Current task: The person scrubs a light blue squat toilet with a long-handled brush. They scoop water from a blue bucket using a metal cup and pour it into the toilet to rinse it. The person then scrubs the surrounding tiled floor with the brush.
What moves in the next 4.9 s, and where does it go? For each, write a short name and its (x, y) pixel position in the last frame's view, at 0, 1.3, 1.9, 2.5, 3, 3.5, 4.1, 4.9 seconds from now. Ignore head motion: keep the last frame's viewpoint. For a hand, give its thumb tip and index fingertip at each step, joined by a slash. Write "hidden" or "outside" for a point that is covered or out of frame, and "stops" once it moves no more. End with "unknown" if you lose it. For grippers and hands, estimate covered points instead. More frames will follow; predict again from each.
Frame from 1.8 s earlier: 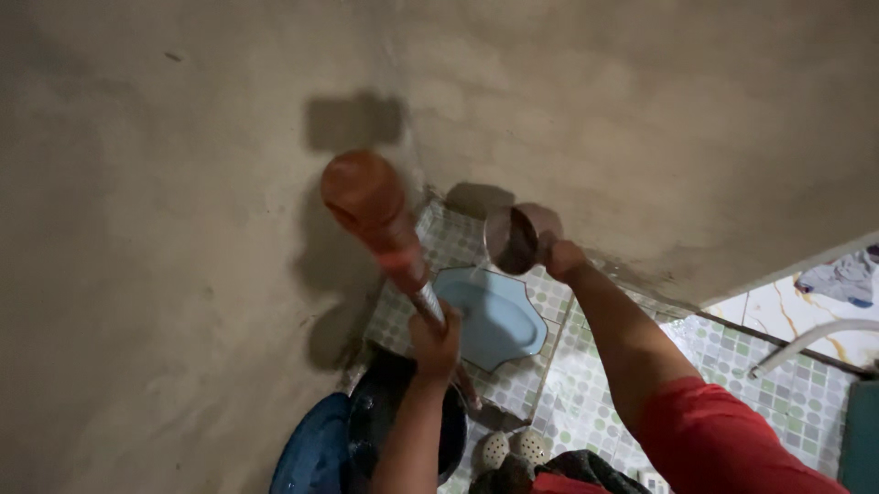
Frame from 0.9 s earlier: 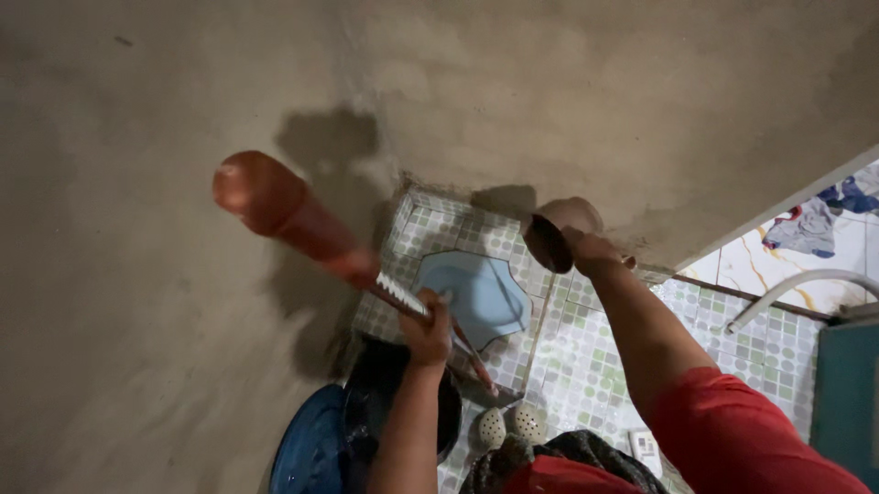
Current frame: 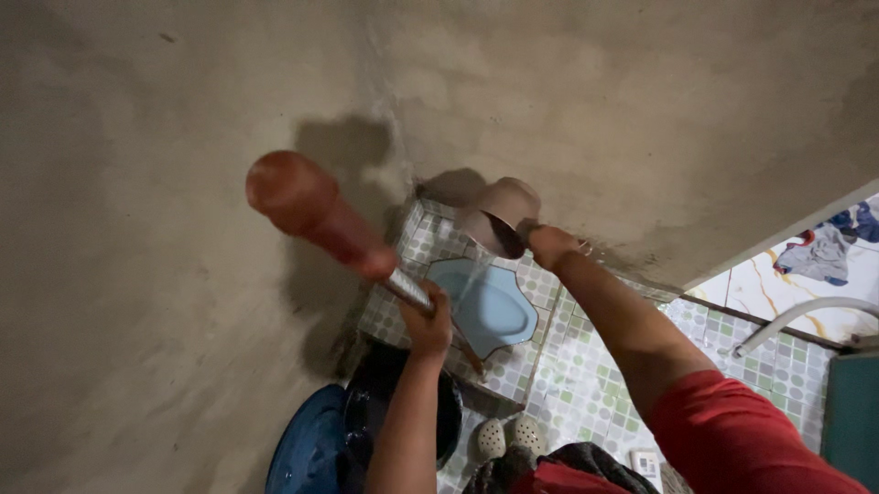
long-handled brush with orange grip: (398, 281) (379, 410) outside outside outside outside (433, 380) (453, 172)
metallic water dipper cup: (500, 218) (399, 312) outside outside outside outside (466, 278) (561, 205)
left hand: (443, 293)/(440, 301) (426, 383)/(428, 401) outside outside outside outside (468, 366)/(465, 378) (508, 199)/(501, 216)
right hand: (539, 251)/(531, 243) (434, 313)/(445, 303) outside outside outside outside/(372, 488) (500, 293)/(513, 294) (571, 217)/(581, 224)

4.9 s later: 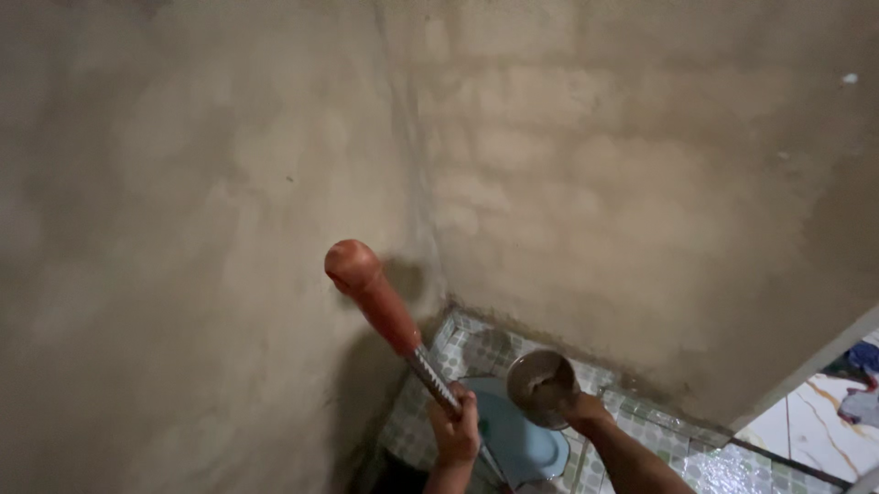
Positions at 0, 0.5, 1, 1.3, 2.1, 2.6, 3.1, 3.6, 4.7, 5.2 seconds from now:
long-handled brush with orange grip: (423, 368) (417, 357) (398, 383) (383, 396) (405, 376) (386, 396) (420, 356) (433, 352) (416, 393) outside
metallic water dipper cup: (541, 386) (511, 388) (535, 409) (512, 391) (544, 400) (546, 324) (547, 321) (623, 348) (488, 333) (495, 423)
left hand: (470, 394)/(463, 410) (464, 396)/(458, 404) (434, 411)/(424, 430) (418, 409)/(411, 422) (436, 396)/(431, 403) (429, 385)/(422, 393) (464, 375)/(456, 376) (484, 369)/(481, 374) (455, 400)/(450, 406) (416, 474)/(413, 492)
right hand: (550, 399)/(563, 405) (513, 397)/(525, 385) (534, 416)/(545, 398) (515, 392)/(527, 377) (556, 403)/(568, 396) (541, 336)/(543, 334) (545, 333)/(551, 334) (597, 352)/(603, 367) (531, 380)/(515, 362) (514, 446)/(506, 437)

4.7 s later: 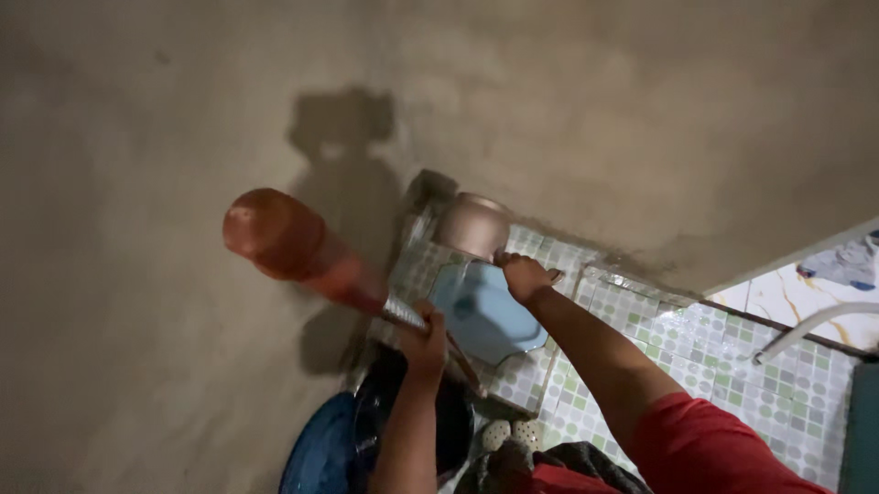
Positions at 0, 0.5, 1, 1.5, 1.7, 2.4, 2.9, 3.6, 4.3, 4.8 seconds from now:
long-handled brush with orange grip: (393, 309) (324, 442) outside outside outside outside outside (380, 398) (294, 369) (281, 308)
metallic water dipper cup: (472, 226) (479, 316) (370, 439) outside outside outside outside (490, 327) (479, 259) (451, 184)
left hand: (437, 314)/(432, 321) (398, 402)/(395, 419) outside outside outside outside outside (418, 429)/(416, 451) (384, 334)/(386, 341) (361, 311)/(358, 315)
right hand: (520, 277)/(503, 258) (498, 338)/(490, 327) (400, 438)/(402, 427) outside outside outside outside (514, 345)/(521, 342) (463, 277)/(470, 255) (437, 214)/(459, 184)

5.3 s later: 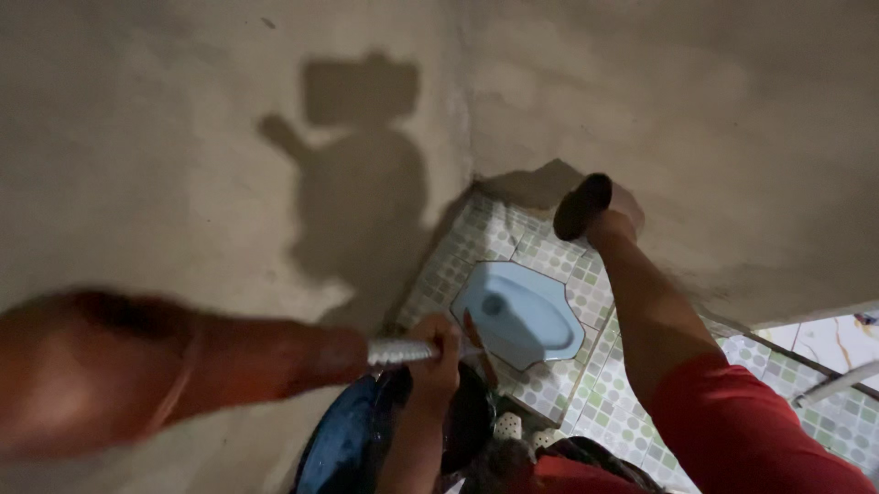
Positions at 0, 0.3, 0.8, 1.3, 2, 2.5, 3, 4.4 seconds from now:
long-handled brush with orange grip: (374, 353) (379, 354) (429, 317) (487, 341) (528, 351) (527, 355) (570, 305) (543, 348)
metallic water dipper cup: (596, 209) (564, 214) (546, 266) (635, 364) (682, 419) (636, 390) (624, 381) (706, 420)
left hand: (456, 324)/(447, 340) (456, 323)/(453, 329) (480, 337)/(469, 349) (543, 393)/(532, 405) (596, 438)/(582, 451) (588, 437)/(568, 450) (576, 380)/(566, 389) (559, 404)/(544, 415)
right hand: (594, 222)/(601, 224) (561, 217)/(572, 214) (562, 292)/(569, 309) (634, 376)/(642, 384) (678, 436)/(686, 443) (650, 420)/(648, 430) (632, 392)/(621, 405) (696, 429)/(702, 434)

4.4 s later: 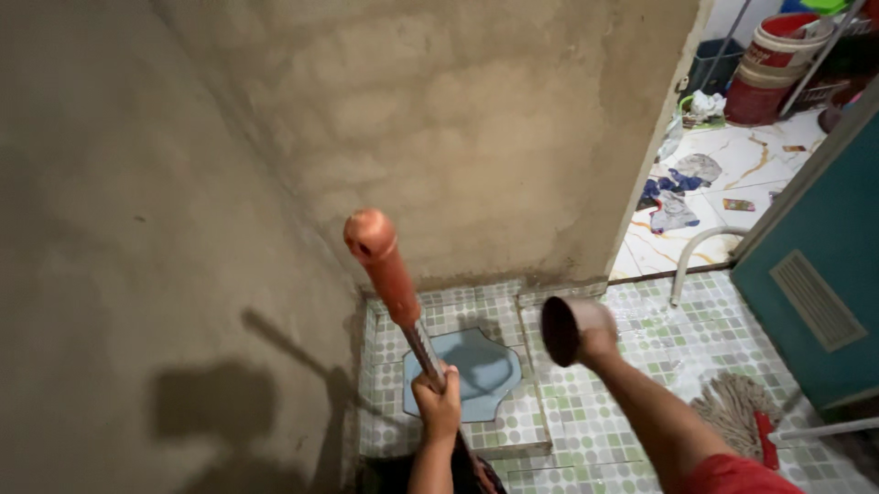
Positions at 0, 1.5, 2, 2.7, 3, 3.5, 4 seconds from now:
long-handled brush with orange grip: (416, 338) (453, 370) (487, 360) (424, 410) (415, 466) outside outside
metallic water dipper cup: (577, 331) (608, 418) (642, 452) (535, 390) (462, 408) outside outside
left hand: (452, 369)/(448, 384) (486, 378)/(473, 394) (526, 377)/(512, 392) (482, 409)/(476, 427) (462, 444)/(464, 462) outside outside
right hand: (575, 341)/(584, 342) (612, 410)/(615, 406) (644, 462)/(639, 443) (550, 406)/(559, 420) (491, 419)/(498, 429) outside outside

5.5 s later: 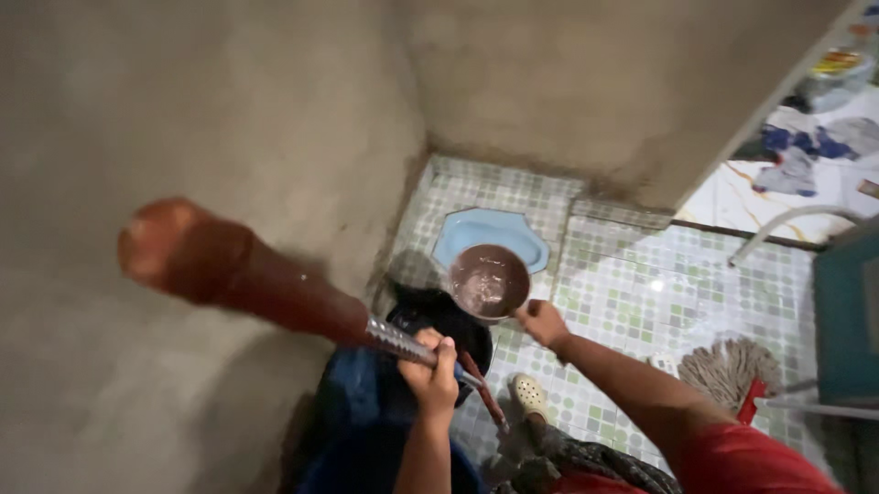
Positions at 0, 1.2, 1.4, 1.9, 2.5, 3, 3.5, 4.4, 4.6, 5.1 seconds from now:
long-handled brush with orange grip: (376, 333) (376, 256) (378, 241) (310, 262) (330, 267) (369, 249) (391, 329) (405, 436) (383, 402) (406, 343)
metallic water dipper cup: (489, 281) (497, 199) (523, 206) (555, 203) (531, 65) (589, 133) (424, 250) outside outside hidden
left hand: (449, 341)/(441, 358) (433, 270)/(425, 282) (429, 262)/(419, 280) (411, 268)/(406, 274) (391, 260)/(388, 268) (411, 248)/(400, 261) (430, 296)/(426, 303) (424, 395)/(424, 406) (426, 377)/(424, 389) (457, 333)/(451, 344)
right hand: (514, 312)/(524, 322) (507, 221)/(507, 220) (524, 224)/(526, 223) (541, 221)/(552, 217) (536, 128)/(533, 116) (603, 182)/(594, 173) (459, 263)/(465, 268) (315, 370)/(291, 369) (366, 210)/(325, 181) (794, 170)/(795, 24)

